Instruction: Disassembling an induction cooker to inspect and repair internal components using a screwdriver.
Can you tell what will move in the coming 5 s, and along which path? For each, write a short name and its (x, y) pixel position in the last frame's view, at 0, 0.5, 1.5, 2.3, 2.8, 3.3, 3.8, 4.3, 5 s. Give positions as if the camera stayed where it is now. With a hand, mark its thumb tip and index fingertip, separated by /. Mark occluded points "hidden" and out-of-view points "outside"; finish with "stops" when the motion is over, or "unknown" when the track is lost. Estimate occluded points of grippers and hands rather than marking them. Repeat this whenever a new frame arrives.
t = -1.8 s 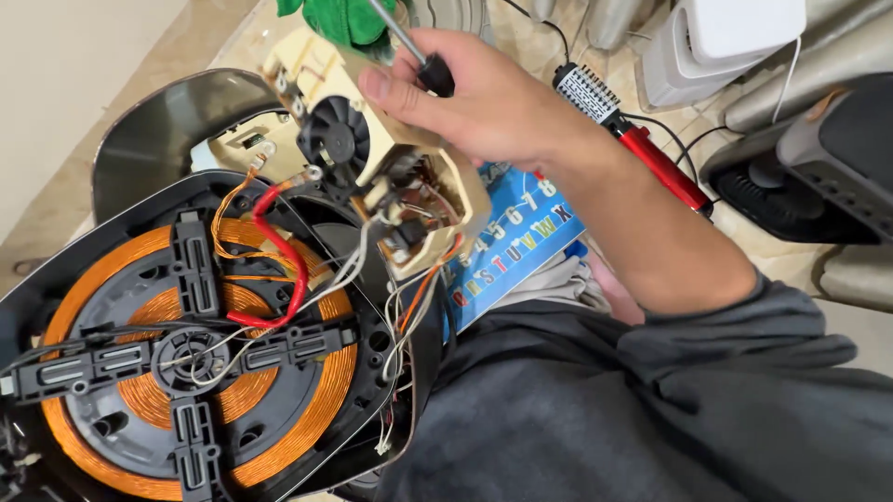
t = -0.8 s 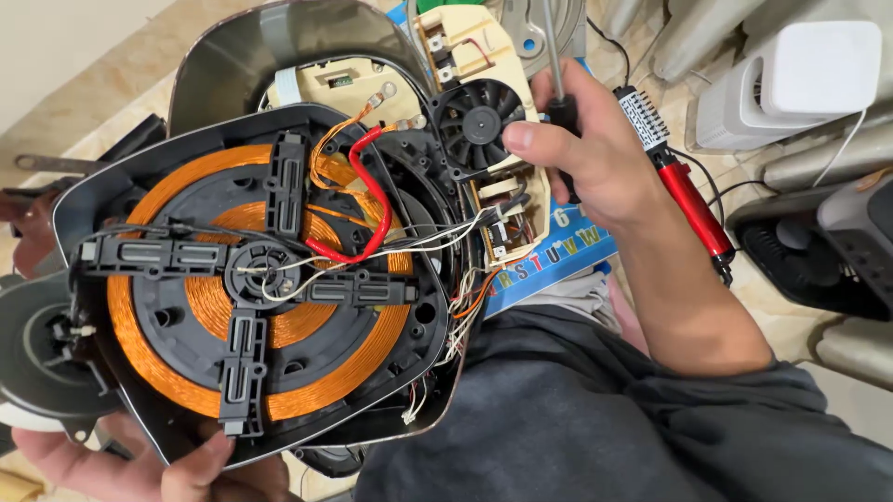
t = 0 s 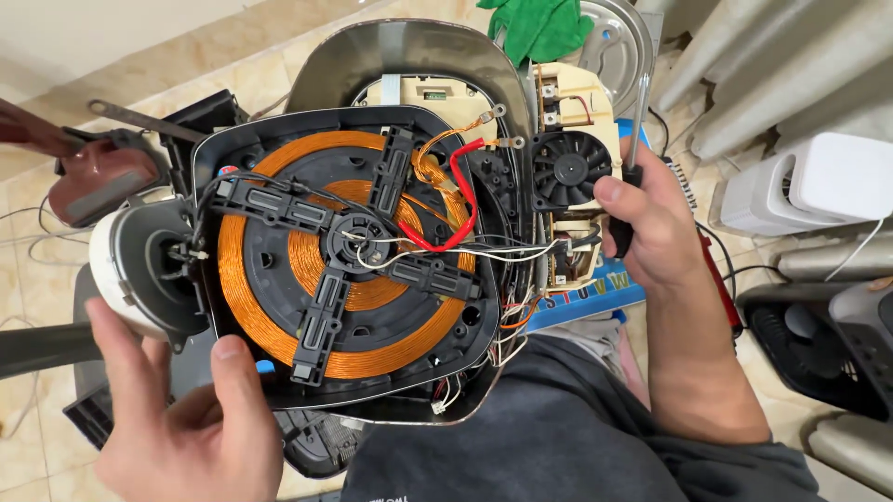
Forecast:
opened induction cooker with copper coil: (359, 245) (354, 234) (338, 240) (353, 233) (332, 206) (333, 200) (332, 201) (325, 208) (303, 232)
cream circuit board housing with black fan: (569, 179) (575, 189) (560, 199) (551, 197) (541, 204) (545, 204) (544, 203) (543, 204) (550, 196)
black-handled screwdriver: (632, 167) (639, 197) (621, 206) (605, 207) (606, 215) (607, 217) (611, 219) (614, 219) (596, 256)
left hand: (222, 339)/(85, 311) (212, 306)/(109, 279) (207, 414)/(178, 431) (497, 348)/(529, 325) (472, 338)/(501, 329) (485, 335)/(495, 327) (495, 337)/(505, 328) (490, 342)/(497, 322) (217, 448)/(229, 440)
right hand: (601, 186)/(595, 166) (613, 217)/(612, 192) (595, 233)/(589, 197) (580, 234)/(570, 186) (570, 247)/(585, 210) (574, 244)/(584, 212) (574, 239)/(593, 222) (578, 239)/(594, 223) (580, 229)/(571, 205)

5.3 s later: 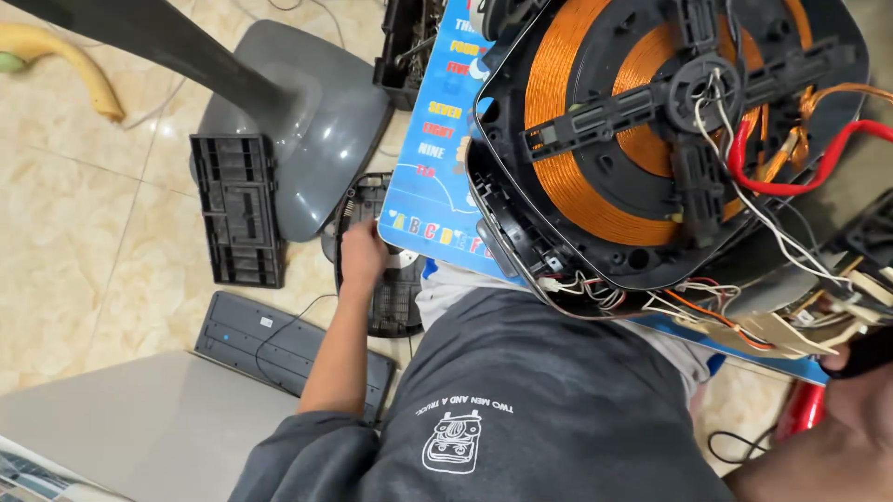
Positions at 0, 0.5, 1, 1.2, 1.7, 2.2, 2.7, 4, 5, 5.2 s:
cream circuit board housing with black fan: (844, 286) (862, 262) (810, 254) (793, 258) (794, 257) (791, 256) (810, 260) (780, 284) stops
black-handled screwdriver: (868, 349) outside outside outside outside outside outside outside (892, 193) (887, 192)
left hand: (375, 230)/(378, 227) (418, 287)/(409, 294) (628, 377)/(654, 365) (644, 377)/(663, 362) (645, 371)/(661, 361) (640, 371)/(657, 360) (635, 367)/(654, 356) (636, 364)/(651, 356) (628, 316)/(664, 356) (630, 319)/(666, 354)
right hand: (860, 320)/(831, 289) outside (877, 188)/(871, 191) (843, 192)/(840, 184) (844, 179)/(833, 179) (838, 178)/(823, 179) (851, 194)/(848, 190) (832, 218)/(813, 210) (830, 239)/(810, 232) (828, 233)/(804, 225)

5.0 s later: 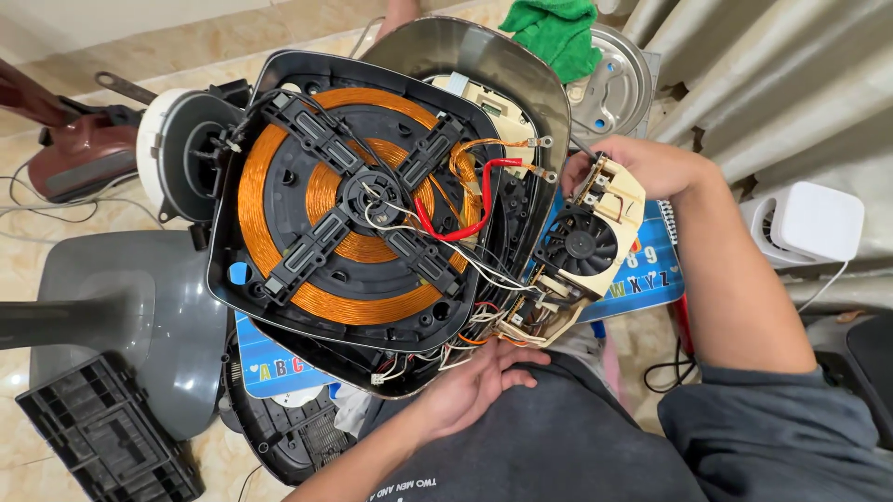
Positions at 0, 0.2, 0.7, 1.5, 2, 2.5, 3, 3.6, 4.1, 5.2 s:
cream circuit board housing with black fan: (580, 248) (580, 249) (577, 248) (568, 245) (568, 245) (568, 245) (568, 245) (568, 245) (575, 243) (572, 228)
black-handled screwdriver: (592, 153) (590, 154) (610, 136) (691, 356) (564, 394) (614, 376) (648, 339) (648, 240) (610, 297) (638, 252)
left hand: (492, 335)/(537, 351) (494, 337)/(538, 348) (496, 338)/(530, 343) (499, 363)/(534, 363) (476, 442)/(499, 418) (230, 417)/(251, 427) (284, 386)/(286, 388) (196, 367)/(188, 365) (393, 399)/(381, 368) (391, 396)/(390, 362)
right hand: (580, 202)/(571, 200) (577, 197)/(566, 196) (578, 170)/(570, 168) (621, 350)/(614, 358) (498, 435)/(541, 423) (537, 430)/(586, 407) (613, 353)/(640, 342) (625, 231)/(615, 219) (609, 237)/(586, 243) (588, 284)/(609, 206)

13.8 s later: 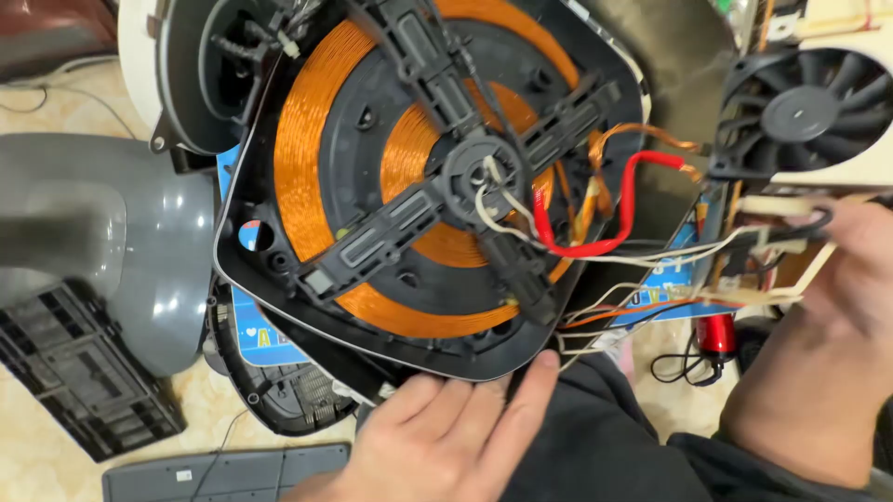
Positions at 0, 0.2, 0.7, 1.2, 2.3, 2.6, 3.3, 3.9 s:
opened induction cooker with copper coil: (481, 181) (488, 174) (402, 174) (388, 172) (491, 125) (551, 122) (517, 159) (519, 199)
cream circuit board housing with black fan: hidden (840, 211) (715, 290) (644, 295) outside outside outside outside
black-handled screwdriver: hidden outside (774, 315) hidden (858, 450) outside outside (878, 468)
left hand: (516, 393)/(547, 355) (478, 391)/(522, 361) (430, 399)/(428, 383) (424, 416)/(417, 401) (343, 351)/(294, 298) outside/(314, 457) outside/(355, 426) (302, 421)/(266, 348)

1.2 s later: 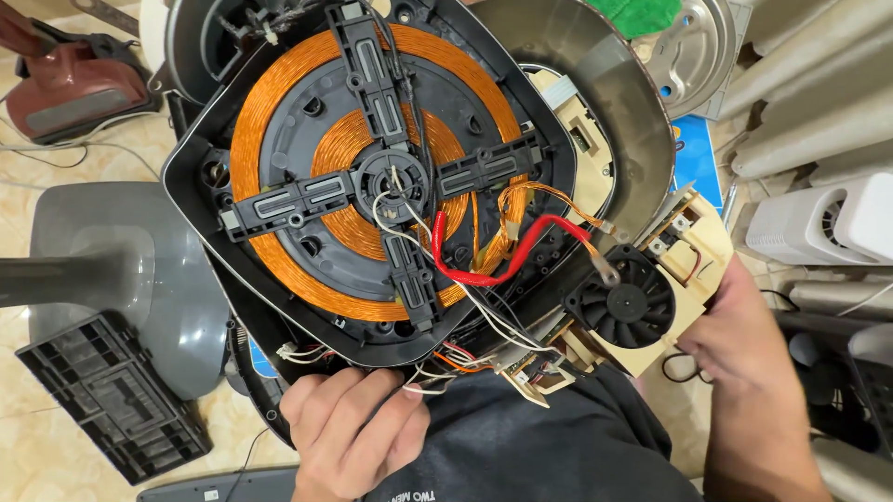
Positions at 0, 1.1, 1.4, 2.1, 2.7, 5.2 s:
opened induction cooker with copper coil: (392, 185) (480, 143) (518, 136) (491, 167) (493, 200) (433, 181)
cream circuit board housing with black fan: (631, 300) outside outside outside (408, 479) (295, 461)
black-handled screwdriver: hidden (837, 446) (885, 426) (879, 437) (845, 455) outside
left hand: (419, 405)/(414, 392) (341, 323)/(304, 285) (334, 454)/(313, 407) (368, 471)/(353, 401) (306, 386)/(278, 322) (633, 500)/(606, 468)
right hand: (655, 327)/(665, 250) (727, 494)/(770, 437) (793, 475)/(807, 416) (751, 423)/(832, 446) (761, 446)/(795, 459) outside

